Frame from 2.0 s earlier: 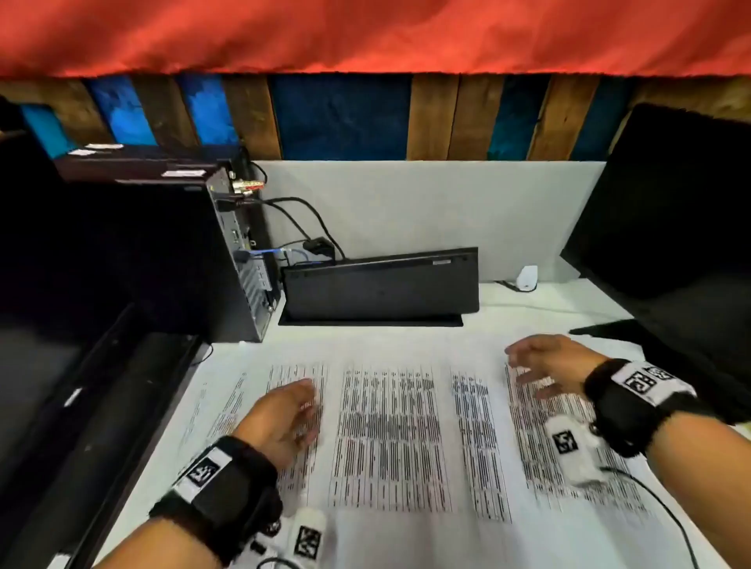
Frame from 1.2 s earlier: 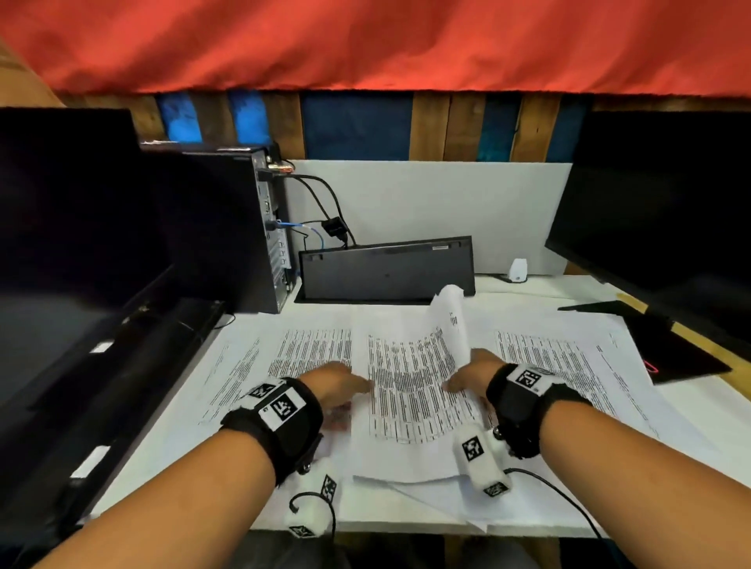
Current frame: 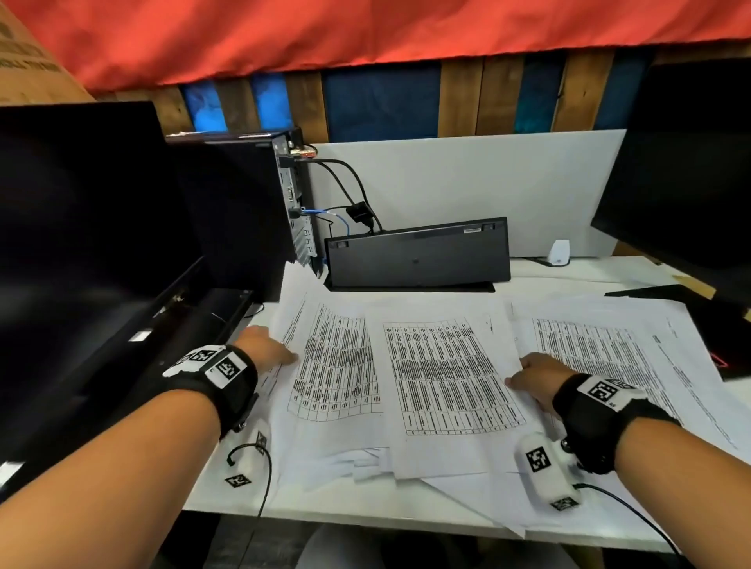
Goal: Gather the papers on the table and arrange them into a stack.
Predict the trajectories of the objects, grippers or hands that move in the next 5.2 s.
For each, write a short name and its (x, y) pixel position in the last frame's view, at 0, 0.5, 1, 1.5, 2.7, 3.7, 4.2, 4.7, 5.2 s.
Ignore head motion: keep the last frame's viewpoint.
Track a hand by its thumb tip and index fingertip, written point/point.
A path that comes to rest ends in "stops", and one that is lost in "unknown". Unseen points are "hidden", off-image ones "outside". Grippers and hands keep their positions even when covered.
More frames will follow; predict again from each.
stack of printed white papers: (417, 381) (438, 381) (409, 367) (439, 385) (442, 382) (431, 396) (436, 396) stops
left hand: (296, 357)/(276, 348) (248, 212)/(239, 199) (346, 343)/(324, 337) (353, 341)/(326, 356) (264, 219)/(249, 204) (387, 365)/(365, 375) (400, 395)/(362, 351) (399, 393)/(357, 370) (369, 396)/(374, 360)
right hand: (507, 382)/(514, 374) (514, 383)/(519, 381) (514, 333)/(510, 372) (495, 387)/(505, 383) (491, 393)/(501, 380) (491, 392)/(498, 381) (498, 387)/(508, 377) (603, 380)/(671, 379) (643, 287)/(639, 278)

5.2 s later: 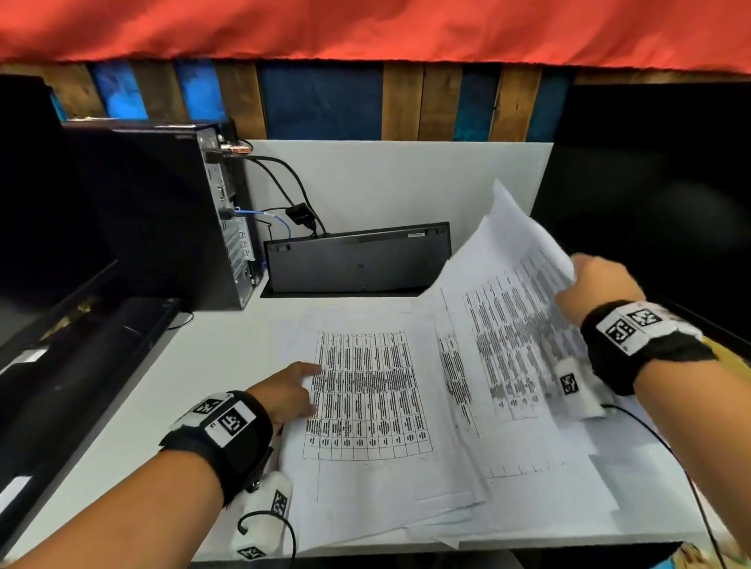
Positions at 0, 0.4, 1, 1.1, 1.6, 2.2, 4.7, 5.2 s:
stack of printed white papers: (381, 405) (376, 409) (414, 402) (418, 404) (406, 409) (391, 420) (400, 420) (398, 417)
left hand: (309, 410)/(315, 371) (306, 407)/(318, 367) (312, 349)/(308, 358) (316, 355)/(311, 360) (321, 388)/(281, 363) (334, 342)/(305, 373) (312, 390)/(302, 378) (333, 401)/(304, 390)
right hand: (568, 292)/(565, 283) (566, 157)/(580, 128) (513, 370)/(535, 338) (528, 368)/(551, 340) (480, 385)/(504, 372) (460, 372)/(475, 358) (532, 363)/(583, 369) (532, 343)/(536, 334)

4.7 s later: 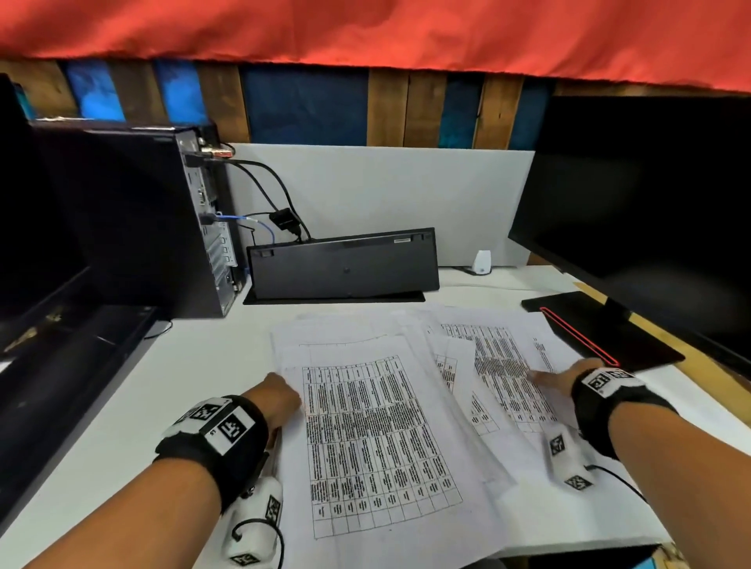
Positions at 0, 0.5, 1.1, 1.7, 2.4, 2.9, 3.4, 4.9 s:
stack of printed white papers: (387, 428) (385, 426) (382, 430) (380, 420) (394, 406) (401, 404) (377, 404) (375, 409)
left hand: (297, 400)/(287, 388) (318, 410)/(289, 400) (298, 391)/(292, 402) (324, 373)/(294, 391) (349, 395)/(315, 380) (356, 401)/(329, 354) (331, 403)/(296, 364) (307, 435)/(299, 419)
right hand: (517, 369)/(566, 373) (517, 348)/(520, 339) (512, 250)/(519, 242) (432, 368)/(443, 386) (479, 366)/(501, 369) (481, 353)/(490, 369) (434, 393)/(457, 394) (491, 310)/(497, 316)

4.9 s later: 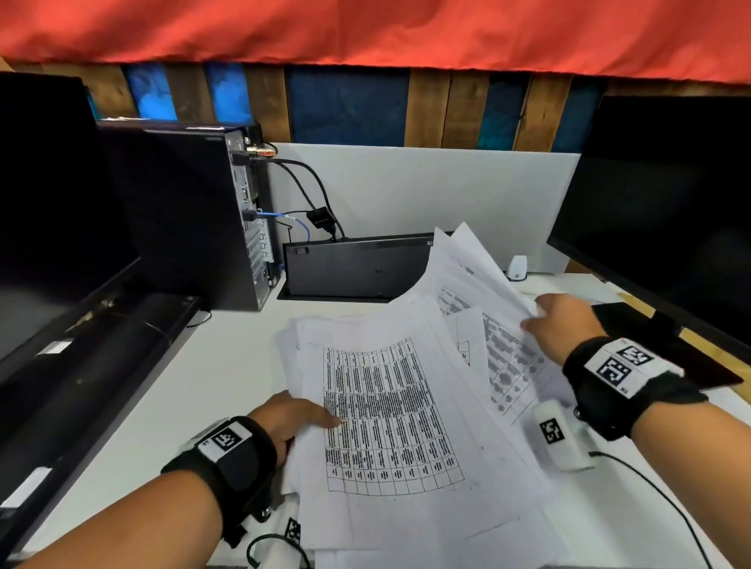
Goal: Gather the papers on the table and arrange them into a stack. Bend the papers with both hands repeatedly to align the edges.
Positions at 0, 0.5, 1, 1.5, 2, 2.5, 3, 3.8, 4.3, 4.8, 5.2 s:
stack of printed white papers: (405, 411) (404, 419) (391, 430) (393, 362) (407, 247) (397, 257) (397, 243) (402, 276) (408, 277) (402, 272) (405, 272)
left hand: (336, 431)/(328, 414) (341, 405)/(315, 410) (369, 403)/(307, 382) (351, 364)/(336, 300) (350, 312)/(336, 277) (350, 299)/(328, 272) (350, 289)/(331, 255) (349, 309)/(345, 268) (370, 313)/(349, 272) (368, 292)/(347, 264) (368, 289)/(339, 267)
right hand: (530, 318)/(535, 324) (563, 227)/(567, 238) (450, 407)/(471, 396) (472, 342)/(461, 374) (514, 281)/(520, 255) (563, 181)/(519, 181) (464, 275)/(474, 246) (469, 337)/(449, 293) (445, 334)/(454, 286) (431, 326)/(440, 298) (441, 311)/(456, 288)

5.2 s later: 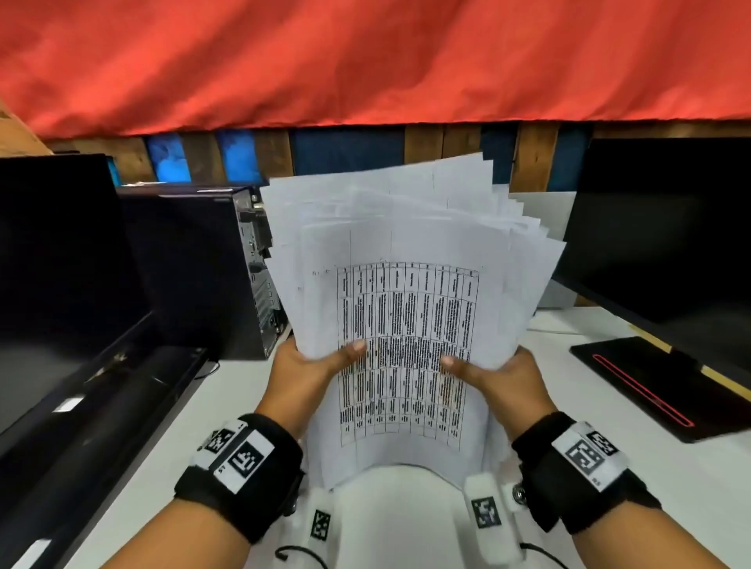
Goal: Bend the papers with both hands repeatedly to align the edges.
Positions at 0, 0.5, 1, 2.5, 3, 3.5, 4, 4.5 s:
stack of printed white papers: (405, 323) (398, 327) (401, 326) (403, 343) (407, 346) (407, 347) (410, 351) (409, 298)
left hand: (369, 343)/(341, 319) (359, 179)/(339, 184) (335, 194)/(331, 195) (326, 190)/(308, 239) (326, 178)/(321, 221) (319, 202)/(308, 224) (372, 348)/(342, 311) (346, 352)/(333, 314)
right hand: (443, 361)/(457, 336) (447, 246)/(467, 202) (445, 241)/(476, 198) (437, 253)/(468, 195) (442, 250)/(476, 208) (486, 249)/(518, 213) (457, 342)/(468, 318) (442, 426)/(448, 386)

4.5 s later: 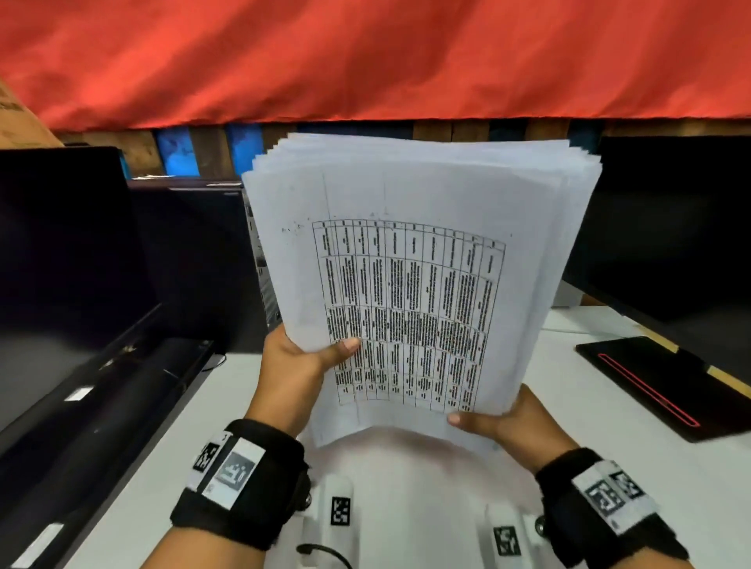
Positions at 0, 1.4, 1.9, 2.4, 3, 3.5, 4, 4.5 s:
stack of printed white papers: (417, 293) (408, 365) (401, 381) (402, 378) (403, 380) (405, 371) (414, 348) (404, 346)
left hand: (354, 346)/(342, 308) (328, 217)/(317, 249) (273, 224)/(269, 234) (316, 221)/(292, 243) (274, 244)/(297, 268) (345, 310)/(315, 287) (335, 358)/(333, 314) (328, 354)/(318, 319)
right hand: (448, 421)/(454, 382) (448, 281)/(484, 230) (458, 278)/(509, 238) (444, 281)/(476, 232) (485, 284)/(566, 229) (482, 319)/(509, 293) (444, 358)/(473, 322) (460, 348)/(483, 314)

